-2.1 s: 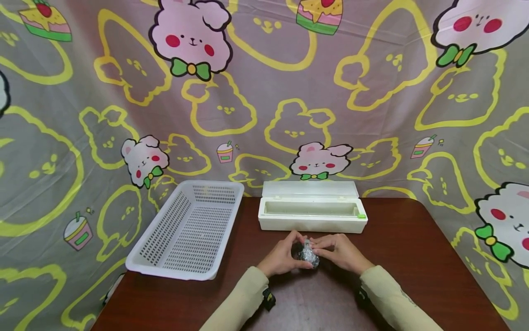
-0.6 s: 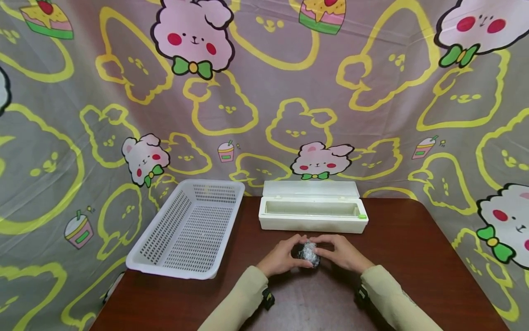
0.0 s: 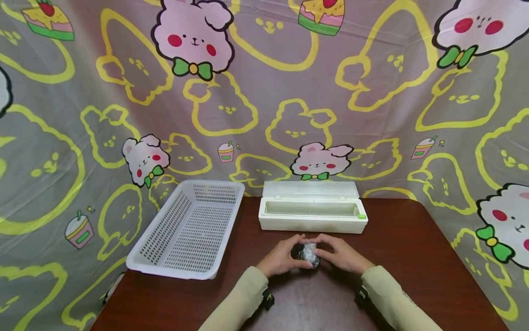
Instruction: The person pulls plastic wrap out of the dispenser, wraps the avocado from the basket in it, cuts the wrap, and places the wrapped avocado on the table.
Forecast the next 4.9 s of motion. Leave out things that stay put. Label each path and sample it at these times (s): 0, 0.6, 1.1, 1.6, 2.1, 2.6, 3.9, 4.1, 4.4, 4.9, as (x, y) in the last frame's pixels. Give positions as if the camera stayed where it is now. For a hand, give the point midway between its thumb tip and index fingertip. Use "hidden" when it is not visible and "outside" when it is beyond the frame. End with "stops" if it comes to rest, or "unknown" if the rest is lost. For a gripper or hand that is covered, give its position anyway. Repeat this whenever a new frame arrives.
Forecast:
left hand: (311, 253) (312, 256) (310, 257) (310, 256) (307, 251) (309, 253) (283, 206) (283, 207) unknown

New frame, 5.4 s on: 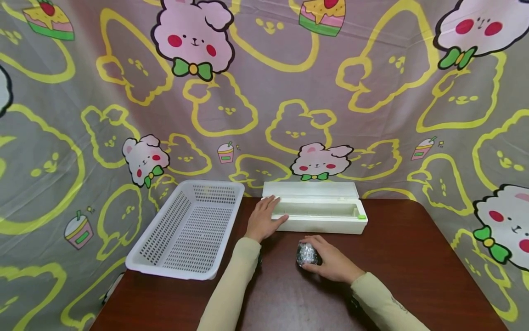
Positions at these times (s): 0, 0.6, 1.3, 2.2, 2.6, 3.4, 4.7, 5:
dark avocado in clear plastic wrap: (308, 255) (311, 253) (337, 225) (382, 211) (393, 213) (400, 223) (394, 224) (394, 225)
right hand: (300, 254) (304, 251) (332, 224) (377, 210) (388, 211) (396, 223) stops

